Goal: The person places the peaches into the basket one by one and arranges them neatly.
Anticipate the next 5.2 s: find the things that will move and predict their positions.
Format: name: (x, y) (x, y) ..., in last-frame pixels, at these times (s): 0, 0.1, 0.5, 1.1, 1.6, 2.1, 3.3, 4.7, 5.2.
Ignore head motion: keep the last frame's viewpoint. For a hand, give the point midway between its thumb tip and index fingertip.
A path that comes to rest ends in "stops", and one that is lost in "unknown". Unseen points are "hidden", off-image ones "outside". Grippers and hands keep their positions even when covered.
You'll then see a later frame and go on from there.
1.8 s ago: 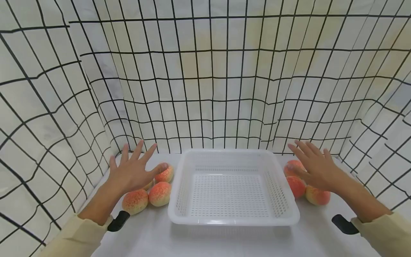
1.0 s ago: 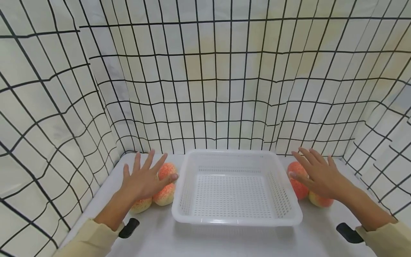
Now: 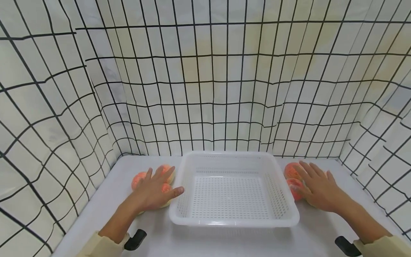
yellow-pink peach: (316, 196) (316, 196) (316, 196) (317, 194) (318, 195) (322, 194) (310, 182) (285, 168) (277, 167)
left hand: (171, 177) (172, 177) (171, 177) (169, 186) (173, 191) stops
right hand: (283, 176) (284, 177) (292, 180) (308, 187) (307, 190) (309, 189) (298, 178) (272, 166) (265, 165)

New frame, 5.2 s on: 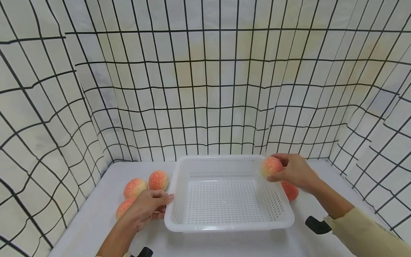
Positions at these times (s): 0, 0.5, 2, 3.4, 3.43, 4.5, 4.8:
yellow-pink peach: (272, 168) (264, 169) (239, 165) (217, 167) (217, 167) (204, 168) (200, 169)
right hand: (259, 167) (251, 167) (227, 166) (205, 168) (205, 168) (192, 169) (189, 170)

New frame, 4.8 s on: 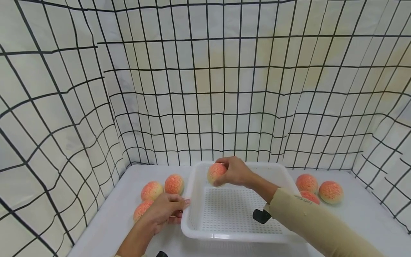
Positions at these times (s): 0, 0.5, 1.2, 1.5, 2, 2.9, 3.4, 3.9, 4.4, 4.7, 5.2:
yellow-pink peach: (217, 174) (214, 175) (212, 178) (211, 179) (212, 182) (211, 188) stops
right hand: (205, 175) (203, 177) (201, 179) (200, 179) (199, 184) (199, 189) (200, 189) (211, 179) (233, 168) (250, 165) (279, 168)

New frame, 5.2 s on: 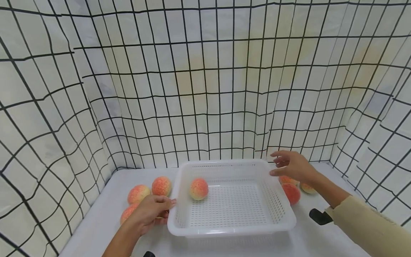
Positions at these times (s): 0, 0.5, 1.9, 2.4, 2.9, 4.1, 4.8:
reddish peach: (290, 194) (290, 194) (293, 186) (296, 181) (294, 176) (276, 170) (265, 169)
right hand: (261, 164) (282, 181) (283, 183) (285, 178) (282, 172) (266, 167) (254, 167)

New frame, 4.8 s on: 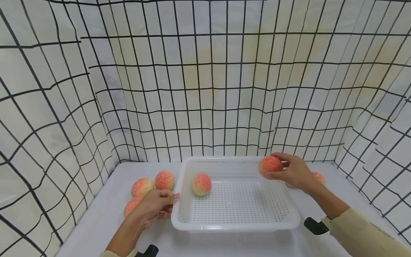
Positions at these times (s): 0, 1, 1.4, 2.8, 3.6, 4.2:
reddish peach: (270, 168) (260, 169) (254, 168) (239, 170) (231, 173) (226, 174)
right hand: (259, 165) (249, 167) (243, 166) (229, 169) (220, 173) (216, 174)

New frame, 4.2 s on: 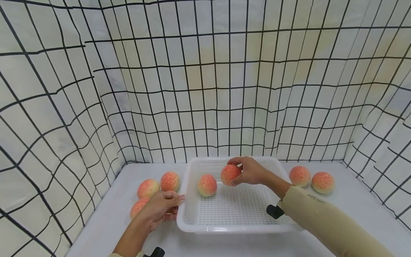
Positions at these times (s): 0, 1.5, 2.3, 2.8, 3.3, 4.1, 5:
reddish peach: (231, 175) (227, 183) stops
right hand: (221, 174) (217, 182) (226, 170) (254, 150) (287, 150) (310, 174) (312, 173)

